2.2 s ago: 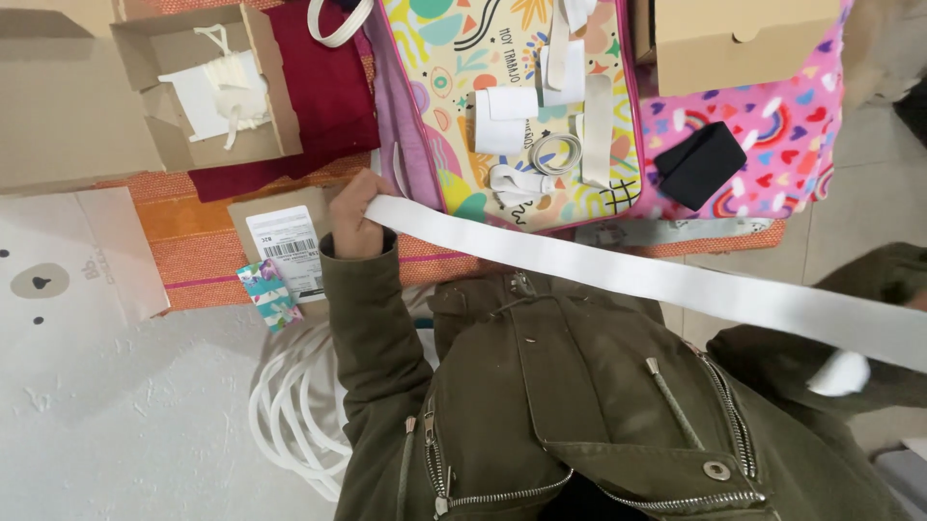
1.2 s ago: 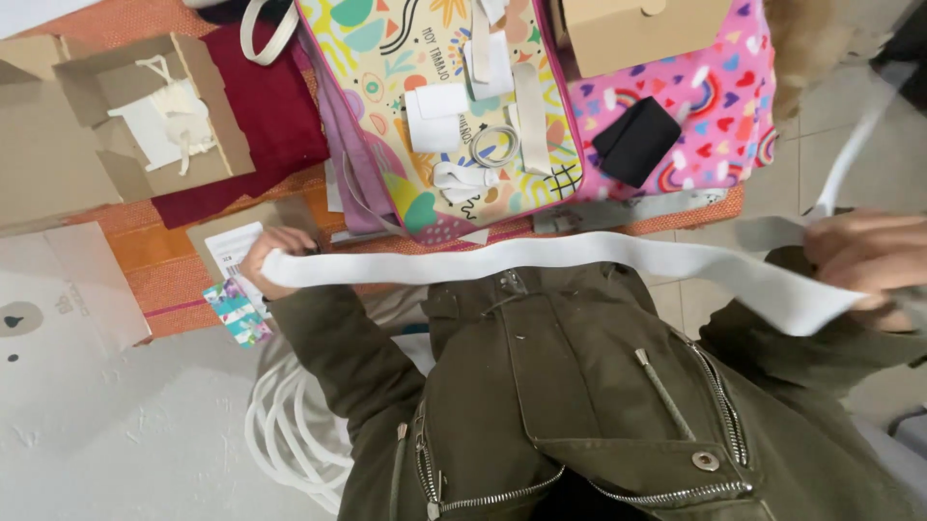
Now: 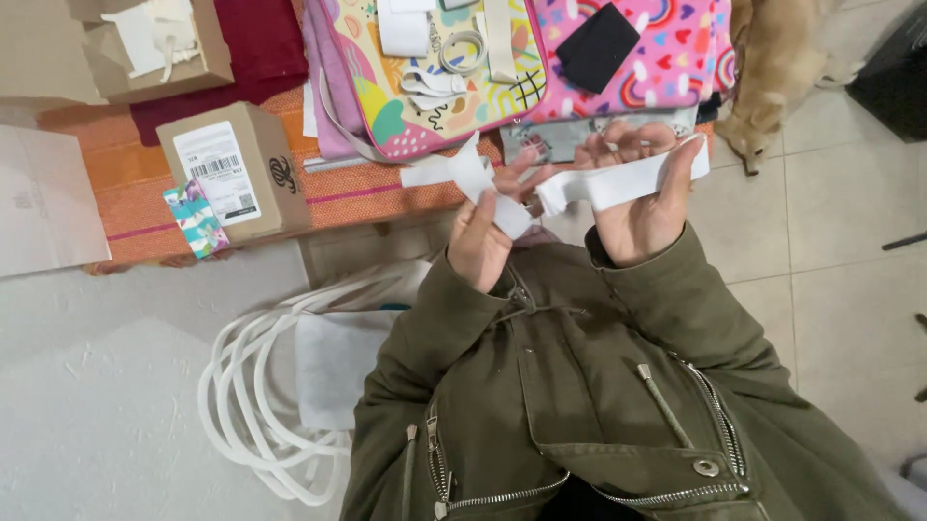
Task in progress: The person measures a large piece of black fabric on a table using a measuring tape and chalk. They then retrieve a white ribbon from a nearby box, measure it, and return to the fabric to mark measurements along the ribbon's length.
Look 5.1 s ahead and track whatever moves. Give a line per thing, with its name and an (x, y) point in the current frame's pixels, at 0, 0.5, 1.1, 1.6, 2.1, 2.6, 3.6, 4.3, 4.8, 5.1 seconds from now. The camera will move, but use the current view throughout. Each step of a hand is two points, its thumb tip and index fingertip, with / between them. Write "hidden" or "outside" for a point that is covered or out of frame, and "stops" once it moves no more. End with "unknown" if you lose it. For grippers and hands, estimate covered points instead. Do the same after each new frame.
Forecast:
long white elastic ribbon: (623, 181) (665, 236) (793, 214) (747, 160) (731, 124) (711, 216) outside outside outside outside
white elastic ribbon: (471, 177) (525, 235) (639, 218) (549, 135) outside outside stops
left hand: (480, 188)/(509, 187) (565, 263)/(588, 267) (664, 223)/(692, 228) (597, 106)/(613, 82) outside (644, 123)/(657, 114) outside outside outside outside
right hand: (703, 139)/(648, 136) (741, 206)/(696, 189) (726, 235)/(740, 226) (754, 162)/(764, 128) (712, 130)/(730, 111) (677, 160)/(691, 157) outside outside outside outside

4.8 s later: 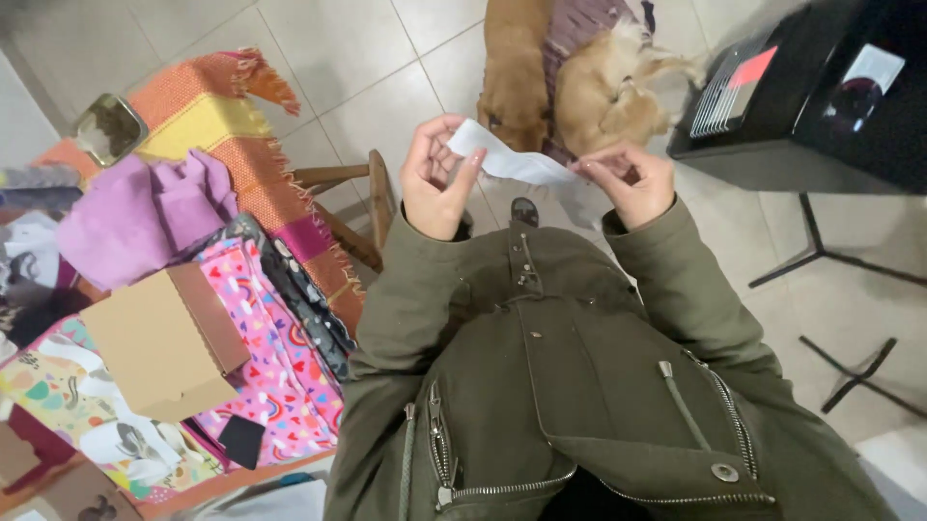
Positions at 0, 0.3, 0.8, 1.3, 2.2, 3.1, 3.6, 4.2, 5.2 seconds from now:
long white elastic ribbon: (514, 164) (442, 11) outside outside outside hidden hidden hidden outside
left hand: (482, 155)/(465, 123) (446, 38)/(439, 4) outside outside outside outside unknown
right hand: (591, 167)/(587, 163) (504, 77)/(504, 66) outside outside outside unknown

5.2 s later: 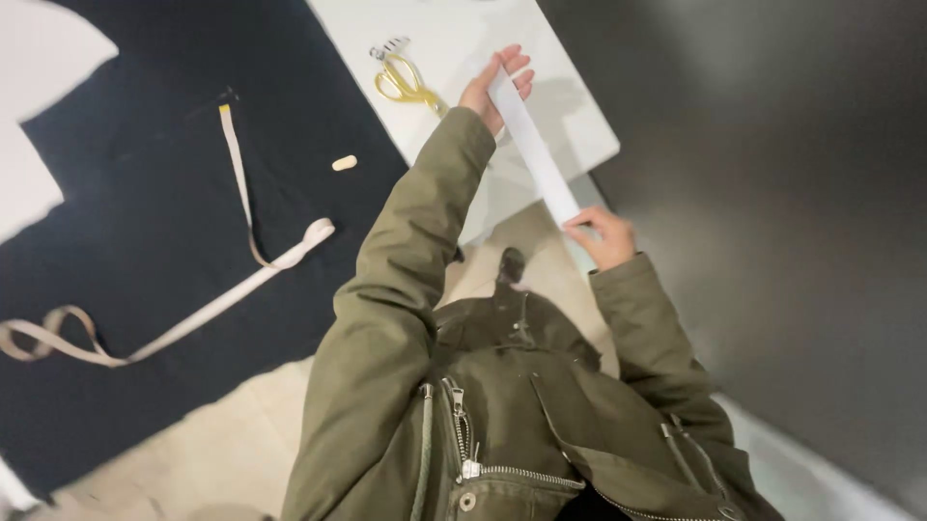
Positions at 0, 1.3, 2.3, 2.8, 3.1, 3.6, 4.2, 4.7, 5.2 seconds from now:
long white elastic ribbon: (535, 151) (457, 120) (457, 120) (475, 66) (482, 66) (320, 93) (198, 107) stops
left hand: (491, 52)/(514, 42) (413, 320)/(424, 296) (309, 349)/(319, 322) (320, 301)/(330, 275) (295, 285)/(297, 262) (264, 203)/(238, 171) (258, 171)/(237, 146) (251, 170)/(229, 141) (248, 170)/(230, 143)
right hand: (567, 227)/(571, 220) (568, 134)/(570, 120) (360, 174)/(350, 151) (500, 82)/(514, 60) (512, 75)/(524, 57) (355, 75)/(355, 64) (257, 120)/(267, 118) stops

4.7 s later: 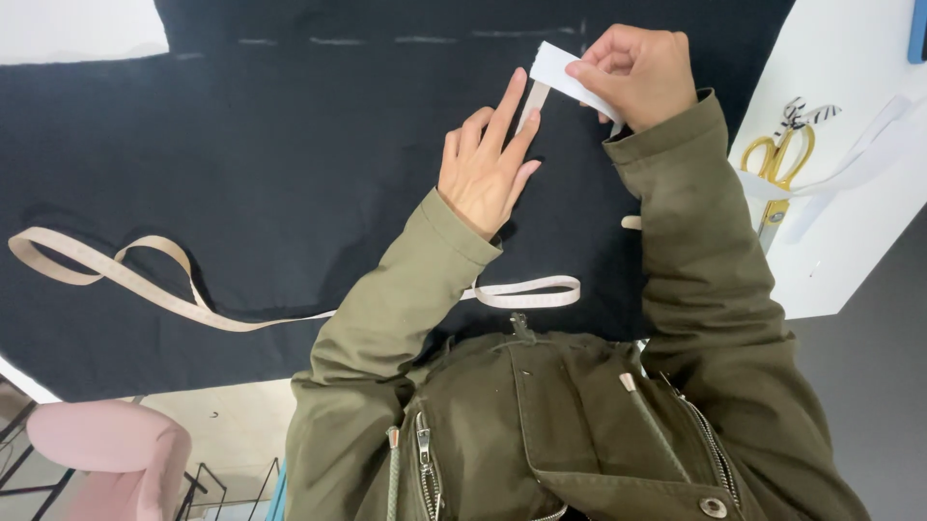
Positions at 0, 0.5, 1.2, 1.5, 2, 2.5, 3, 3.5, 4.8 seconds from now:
right hand: (572, 67)/(582, 69) (567, 65)/(579, 67) (565, 70)/(583, 68) (565, 73)/(583, 74) (564, 75)/(583, 76) (563, 76)/(582, 77) (561, 74)/(581, 75) (561, 76)/(581, 74) (583, 101)/(585, 85)

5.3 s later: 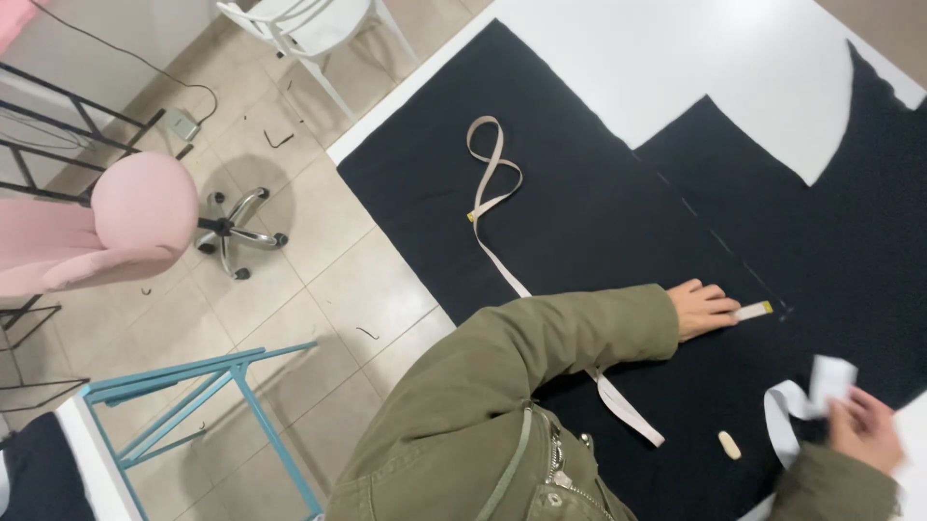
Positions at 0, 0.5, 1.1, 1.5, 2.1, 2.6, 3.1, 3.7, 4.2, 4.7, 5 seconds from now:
long white elastic ribbon: (789, 405) outside stops
pale pink measuring tape: (514, 284) (514, 284) (564, 366) (578, 373) (578, 369) (581, 367) (584, 367) (585, 366) (585, 366) (584, 362) (514, 294)
cream tailor's chalk: (729, 444) (729, 444) (726, 448) (718, 386) (708, 373) (744, 374) (759, 352) (749, 349) (755, 349) (754, 403) (663, 402)
left hand: (710, 325)/(737, 321) (718, 325)/(736, 324) (727, 332)/(734, 313) (749, 330)/(745, 311) (735, 335)/(760, 327) (717, 351)/(781, 308) (717, 350)/(780, 302) (719, 353)/(781, 304) (719, 354)/(782, 307) (726, 349)/(783, 312) (702, 354)/(731, 328)
right hand: (833, 398)/(850, 390) outside (718, 449)/(736, 449) (715, 386)/(724, 383) (707, 371)/(711, 371) (741, 374)/(748, 370) (756, 355)/(766, 350) (747, 352)/(757, 348) (755, 354)/(761, 348) (749, 403)/(756, 401) (658, 402)/(669, 398)

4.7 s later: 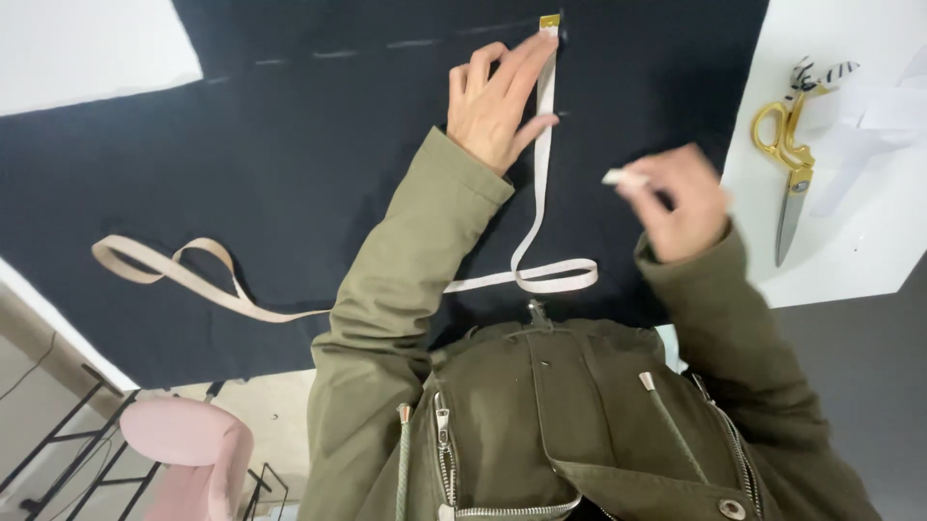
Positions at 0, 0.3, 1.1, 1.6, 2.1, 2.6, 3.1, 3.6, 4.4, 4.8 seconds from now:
pale pink measuring tape: (471, 284) (360, 315) (404, 295) (392, 303) (393, 294) (391, 292) (378, 300) (355, 309) (339, 305) (341, 306)
cream tailor's chalk: (624, 178) (555, 258) (433, 293) (488, 199) (439, 124) (438, 126) (488, 127) (441, 152) (323, 152) (316, 153)
left hand: (552, 133)/(550, 43) (544, 148)/(534, 102) (427, 143)/(401, 124) (429, 145)/(406, 148) (429, 141)/(401, 154) (428, 138)/(401, 152) (399, 153)/(371, 167) (328, 165)/(299, 183) (331, 156)/(301, 174) (331, 157)/(303, 175)
right hand: (619, 184)/(624, 176) (552, 264)/(556, 250) (432, 298)/(432, 290) (480, 201)/(481, 190) (441, 131)/(438, 117) (444, 131)/(440, 122) (493, 138)/(497, 136) (445, 158)/(445, 151) (332, 155)/(323, 147) (326, 158)/(321, 157)

